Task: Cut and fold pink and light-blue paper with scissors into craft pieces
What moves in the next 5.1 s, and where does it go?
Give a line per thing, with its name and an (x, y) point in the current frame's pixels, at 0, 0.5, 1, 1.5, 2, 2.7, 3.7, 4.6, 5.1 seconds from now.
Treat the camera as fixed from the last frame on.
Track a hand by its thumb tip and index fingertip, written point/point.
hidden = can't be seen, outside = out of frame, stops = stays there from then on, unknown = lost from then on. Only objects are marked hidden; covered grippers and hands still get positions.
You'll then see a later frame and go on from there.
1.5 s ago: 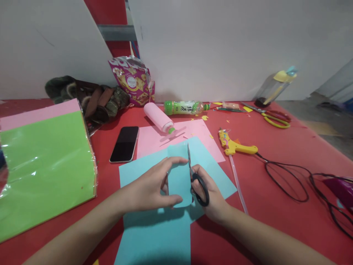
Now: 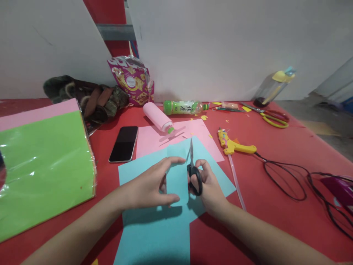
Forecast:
black-handled scissors: (192, 169) (197, 165) (194, 170) (197, 169) (195, 169) (180, 189) stops
small light-blue paper piece: (177, 176) (171, 213) (166, 203) (169, 183) (171, 179) (154, 165) (160, 169) stops
left hand: (178, 197)/(184, 162) (163, 241)/(189, 198) (151, 227)/(175, 203) (180, 179)/(178, 179) (173, 172)/(171, 180) (156, 157)/(151, 168) (160, 160)/(156, 171) (161, 159)/(159, 167) (162, 159)/(159, 166)
right hand: (193, 173)/(197, 169) (186, 176)/(195, 162) (183, 183)/(190, 165) (186, 176)/(193, 161) (183, 175)/(191, 163) (178, 196)/(180, 189) (182, 196)/(179, 190) (188, 200)/(180, 191) (188, 200)/(180, 189)

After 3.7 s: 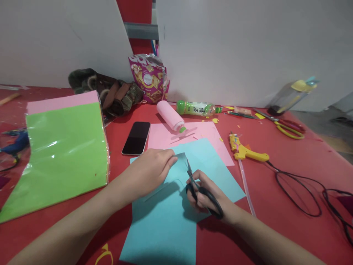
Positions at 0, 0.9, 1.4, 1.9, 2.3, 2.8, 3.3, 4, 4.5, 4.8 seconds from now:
left hand: (176, 157)/(171, 167) (179, 157)/(175, 164) (179, 156)/(175, 163) (179, 156)/(175, 164) (179, 156)/(176, 158) (179, 156)/(177, 158) (176, 156)/(176, 151) (176, 156)/(177, 154) stops
right hand: (198, 195)/(192, 188) (206, 198)/(194, 189) (206, 198)/(194, 188) (204, 198)/(193, 189) (205, 198)/(193, 188) (204, 198)/(193, 189) (202, 198)/(193, 190) (200, 199)/(192, 189) stops

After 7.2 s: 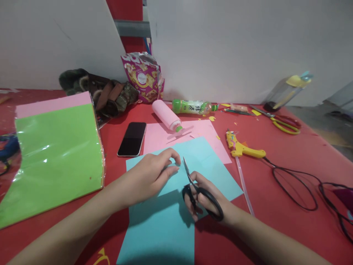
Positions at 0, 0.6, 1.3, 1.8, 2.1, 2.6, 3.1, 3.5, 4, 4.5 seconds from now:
right hand: (200, 197)/(191, 189) (201, 197)/(192, 188) (209, 202)/(195, 190) (207, 200)/(193, 189) (206, 199)/(195, 188) (203, 200)/(195, 188) (206, 200)/(195, 189) (206, 199)/(195, 188) (206, 201)/(195, 190) (202, 199)/(195, 187)

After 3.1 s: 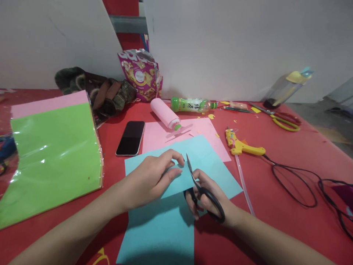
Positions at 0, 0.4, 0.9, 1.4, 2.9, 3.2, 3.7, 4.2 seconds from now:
black-handled scissors: (197, 187) (198, 187) (198, 187) (196, 186) (201, 164) (201, 157) (202, 160) (214, 155)
small light-blue paper piece: (170, 183) (171, 183) (171, 183) (170, 182) (173, 172) (170, 172) (173, 176) (174, 184)
left hand: (178, 168)/(182, 166) (179, 167)/(183, 165) (179, 168)/(183, 166) (178, 168)/(182, 166) (179, 162)/(177, 165) (177, 155)/(173, 156) (185, 165)/(175, 157) (185, 172)/(187, 164)
right hand: (205, 199)/(194, 188) (205, 198)/(194, 187) (205, 200)/(195, 188) (201, 198)/(194, 186) (195, 168)/(198, 160) (205, 163)/(198, 153) (204, 161)/(197, 157) (192, 174)/(191, 171)

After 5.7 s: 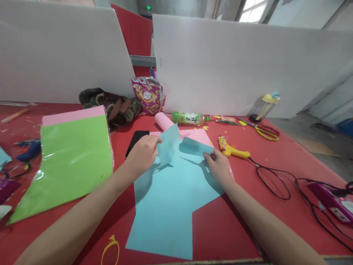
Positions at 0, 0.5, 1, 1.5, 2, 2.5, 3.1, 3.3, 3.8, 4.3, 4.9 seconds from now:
small light-blue paper piece: (169, 144) (178, 144) (181, 136) (179, 142) (187, 147) (179, 155) (165, 141) (178, 152) (186, 165) (186, 160) (190, 152)
small light-blue paper piece: (196, 149) (212, 140) (218, 138) (209, 141) (200, 148) (193, 156) hidden hidden hidden hidden hidden
left hand: (155, 145)/(161, 144) (159, 144)/(158, 145) (158, 141)/(162, 133) (163, 143)/(164, 137) (175, 152)/(175, 143) (182, 157)/(186, 163) (165, 144)/(165, 141) (176, 157)/(175, 156) (184, 165)/(182, 167) (182, 160)/(180, 162) (175, 153)/(169, 152)
right hand: (205, 153)/(207, 158) (214, 149)/(217, 150) (220, 146)/(225, 148) (215, 148)/(219, 151) (203, 155)/(207, 159) (194, 166)/(200, 168) (204, 161)/(204, 153) (204, 158)/(205, 148) (193, 168)/(192, 160) (202, 157)/(198, 155) (191, 166)/(194, 174)

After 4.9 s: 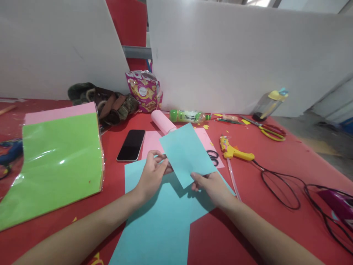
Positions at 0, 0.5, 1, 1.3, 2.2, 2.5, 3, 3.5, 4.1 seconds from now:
black-handled scissors: (211, 157) (211, 157) (208, 156) (208, 159) (205, 167) (210, 165) (228, 157) stops
small light-blue paper piece: (188, 155) (184, 156) (182, 158) (182, 153) (178, 128) (183, 134) (202, 167) (205, 166) (205, 167)
left hand: (170, 157)/(164, 155) (178, 170)/(181, 167) (172, 169)/(178, 165) (172, 163)/(179, 158) (178, 144)/(175, 133) (182, 150)/(181, 138) (188, 174)/(199, 172) (192, 165)/(183, 157) (196, 165)/(187, 158)
right hand: (189, 172)/(192, 181) (189, 175)/(192, 182) (214, 161)/(207, 158) (215, 163)/(210, 162) (209, 176)/(205, 175) (207, 170)/(212, 170) (213, 163)/(223, 157) (216, 161)/(228, 156) (216, 160)/(229, 155)

